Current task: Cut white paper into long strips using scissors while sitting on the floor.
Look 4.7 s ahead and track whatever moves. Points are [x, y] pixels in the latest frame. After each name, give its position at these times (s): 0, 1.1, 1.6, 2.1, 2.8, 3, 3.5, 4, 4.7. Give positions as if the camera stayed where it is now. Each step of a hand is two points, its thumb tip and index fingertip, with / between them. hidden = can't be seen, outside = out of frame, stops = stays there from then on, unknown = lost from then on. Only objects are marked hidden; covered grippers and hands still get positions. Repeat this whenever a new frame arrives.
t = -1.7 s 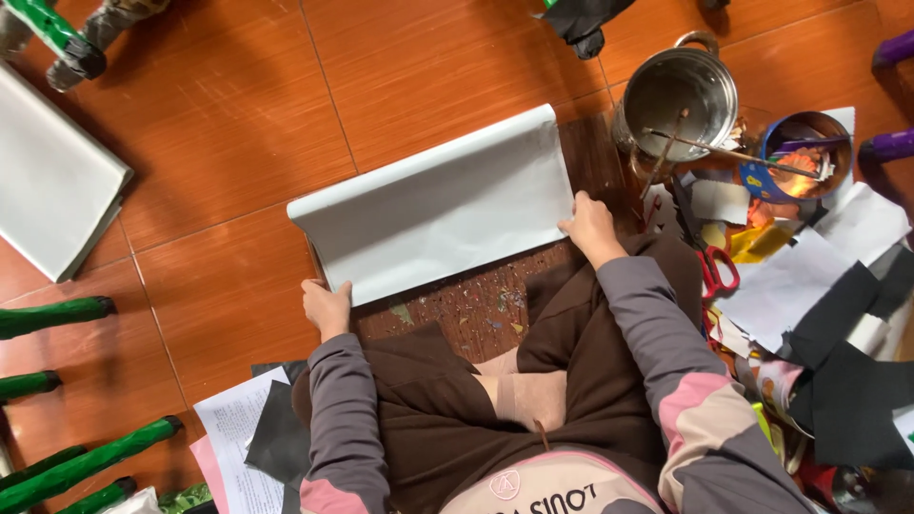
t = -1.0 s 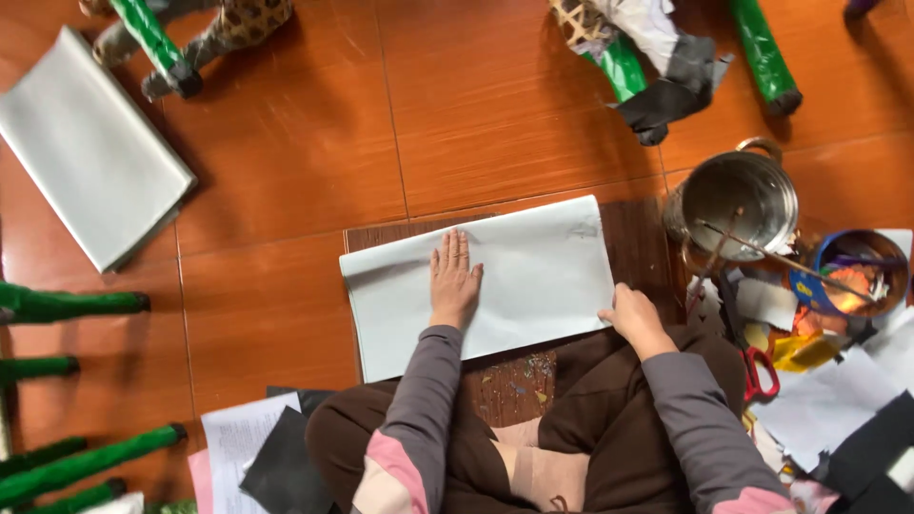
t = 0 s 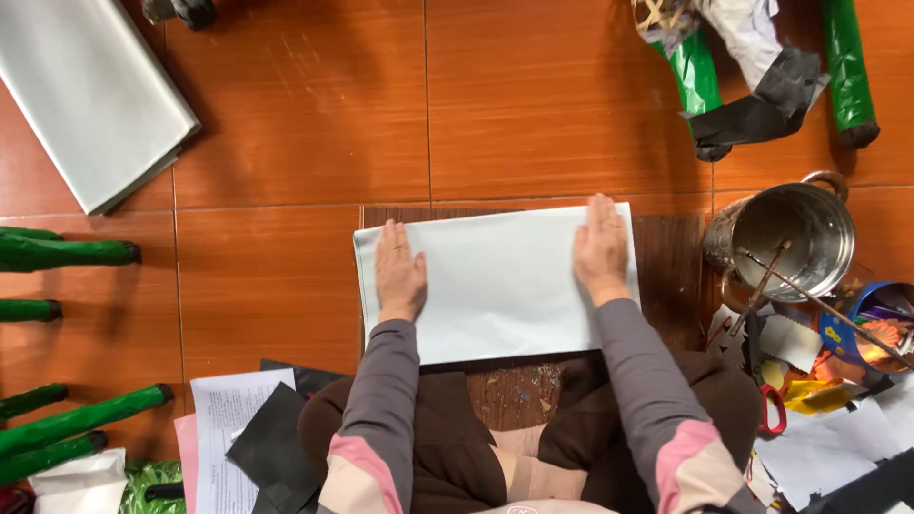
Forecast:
large folded white paper with green inside: [497, 283] [514, 336] [497, 438] [559, 420] [571, 253] [528, 260] [537, 255] [538, 265] [526, 292]
left hand: [424, 252]/[403, 220] [421, 297]/[419, 295] [279, 462]/[266, 447] [399, 450]/[404, 417] [376, 324]/[310, 310] [386, 307]/[395, 293] [425, 303]/[405, 270] [428, 303]/[399, 263] [429, 325]/[394, 283]
right hand: [576, 226]/[589, 194] [578, 324]/[608, 294] [572, 442]/[532, 422] [629, 425]/[629, 384] [619, 313]/[598, 282] [578, 305]/[565, 289] [585, 300]/[564, 288] [536, 324]/[549, 300] [600, 274]/[647, 257]

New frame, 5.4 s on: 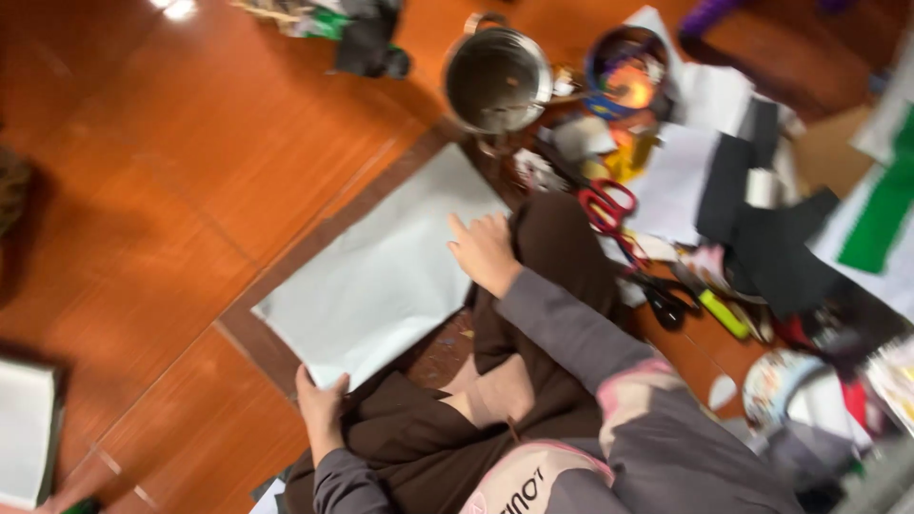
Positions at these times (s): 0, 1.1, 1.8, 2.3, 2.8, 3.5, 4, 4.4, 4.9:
large folded white paper with green inside: [383, 274] [426, 254] [414, 247] [410, 249] [414, 254] [420, 253] [420, 253] [418, 252] [427, 242]
black-handled pinking scissors: [660, 293] [713, 276] [399, 392] [392, 391] [381, 379] [371, 363] [349, 334] [334, 316] [318, 305]
left hand: [349, 373]/[310, 357] [369, 355]/[347, 346] [362, 355]/[333, 343] [360, 356]/[327, 343] [359, 360]/[336, 346] [355, 343]/[326, 327] [353, 342]/[327, 325] [349, 344]/[321, 326] [349, 344]/[319, 328]
right hand: [456, 243]/[457, 213] [738, 323]/[722, 286] [390, 393]/[401, 405] [382, 413]/[395, 413] [367, 392]/[381, 397] [354, 377]/[370, 378] [334, 350]/[351, 351] [325, 338]/[331, 305] [314, 327]/[311, 294]

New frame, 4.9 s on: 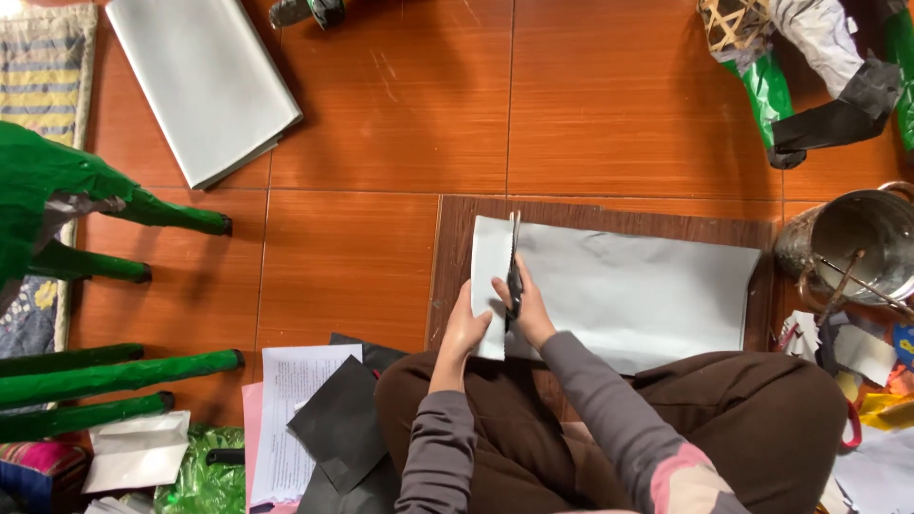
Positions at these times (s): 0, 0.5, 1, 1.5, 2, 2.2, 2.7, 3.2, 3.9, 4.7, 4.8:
black-handled pinking scissors: [513, 268] [533, 312] [579, 451] [577, 445] [575, 425] [565, 413] [558, 408] [557, 390] [555, 360] [542, 336] [547, 322]
white paper strip: [490, 283] [411, 270] [398, 279] stops
left hand: [491, 312]/[478, 275] [419, 291]/[394, 263] [494, 316]/[482, 301] [538, 344]/[515, 315] [540, 342]/[513, 306] [540, 345]/[510, 306] [537, 347]/[514, 310] [534, 350]/[518, 320] [525, 324]/[504, 283] [519, 327]/[498, 283] [518, 328]/[498, 285]
right hand: [493, 282]/[510, 251] [521, 332]/[528, 287] [587, 449]/[567, 418] [585, 441]/[567, 411] [574, 424]/[561, 392] [559, 410]/[553, 381] [545, 412]/[542, 375] [549, 400]/[544, 372] [536, 377]/[547, 344] [523, 348]/[542, 311] [530, 337]/[542, 303]

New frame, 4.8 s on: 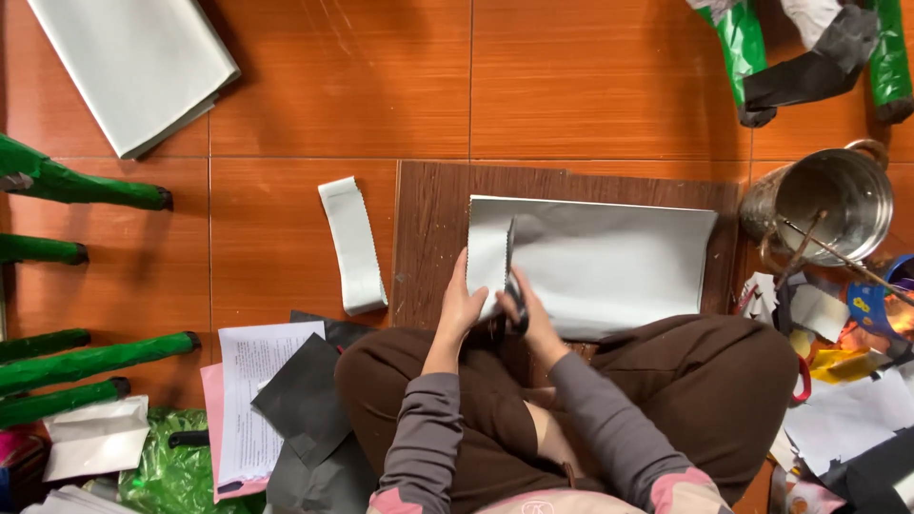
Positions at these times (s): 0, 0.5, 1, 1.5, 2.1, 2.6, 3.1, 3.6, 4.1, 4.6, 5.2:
large folded white paper with green inside: [591, 266] [607, 268] [607, 268] [607, 268] [598, 261] [585, 249] [596, 244] [592, 253] [586, 261] [585, 270] [585, 260]
black-handled pinking scissors: [511, 280] [513, 271] [512, 259] [573, 293] [559, 278] [541, 398] [544, 363] [542, 343] [539, 325] [535, 310] [530, 278]
white paper strip: hidden [489, 263] [429, 239] [350, 250] stops
left hand: [483, 287]/[463, 245] [484, 286]/[464, 245] [417, 256]/[412, 228] [402, 238]/[406, 242] [522, 293]/[509, 274] [509, 289]/[482, 247] [519, 296]/[490, 254] [519, 305]/[493, 260] [503, 278]/[483, 236] stops
right hand: [495, 295]/[507, 261] [494, 271]/[509, 241] [499, 275]/[515, 238] [557, 318]/[577, 275] [548, 302]/[572, 262] [539, 400]/[530, 364] [533, 368]/[532, 334] [532, 353]/[527, 327] [526, 342]/[529, 312] [522, 327]/[526, 295] [513, 294]/[522, 260]

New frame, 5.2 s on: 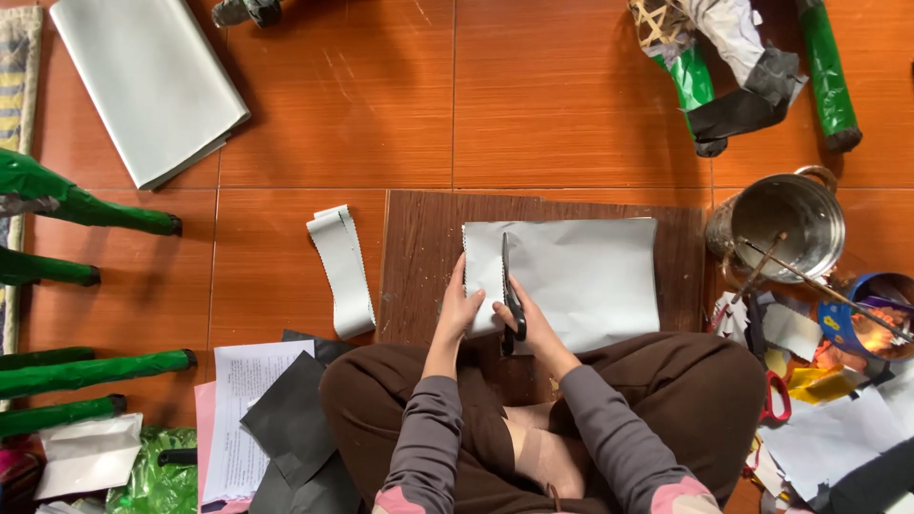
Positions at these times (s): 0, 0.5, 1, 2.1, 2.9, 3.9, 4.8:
large folded white paper with green inside: [561, 281] [586, 283] [586, 283] [574, 289] [527, 259] [519, 255] [527, 260]
black-handled pinking scissors: [508, 293] [512, 271] [502, 289] [551, 304] [539, 308] [600, 292] [570, 350]
white paper strip: hidden [489, 271] [463, 271] [330, 302] stops
left hand: [481, 292]/[465, 252] [485, 292]/[471, 253] [455, 288]/[435, 252] [503, 331]/[497, 320] [489, 317]/[460, 274] [484, 316]/[447, 279] [486, 316]/[450, 279]
right hand: [492, 307]/[501, 277] [495, 283]/[506, 253] [487, 295]/[500, 263] [540, 329]/[559, 288] [531, 336]/[549, 298] [572, 297]/[598, 291] [563, 372]/[574, 326]

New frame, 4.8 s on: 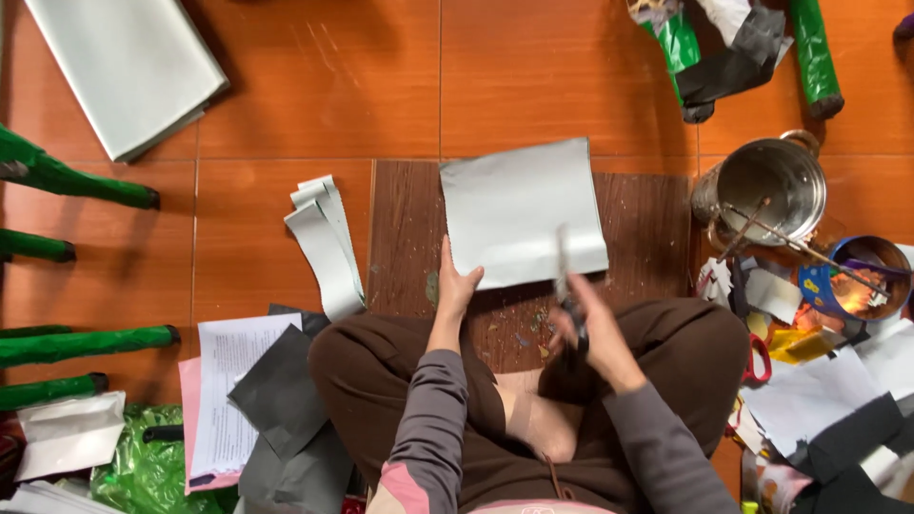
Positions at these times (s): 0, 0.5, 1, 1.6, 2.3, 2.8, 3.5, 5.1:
large folded white paper with green inside: [523, 214] [523, 213] [525, 216] [537, 231] [547, 256] [537, 263] [550, 256] [550, 256]
black-handled pinking scissors: [567, 293] [514, 329] [507, 320] [504, 308] [512, 304] [508, 314] [508, 269] hidden
white paper strip: hidden hidden hidden hidden hidden hidden [484, 270] [300, 257]
left hand: [482, 269]/[446, 234] [485, 268]/[444, 242] [487, 273]/[451, 244] [492, 281]/[466, 243] [492, 286]/[472, 248] [484, 271]/[462, 236] [486, 268]/[463, 235] [280, 249]/[261, 245]
right hand: [560, 313]/[570, 270] [502, 345]/[508, 303] [491, 339]/[502, 300] [488, 320]/[500, 292] [496, 315]/[502, 286] [495, 325]/[503, 295] [491, 277]/[497, 249] unknown

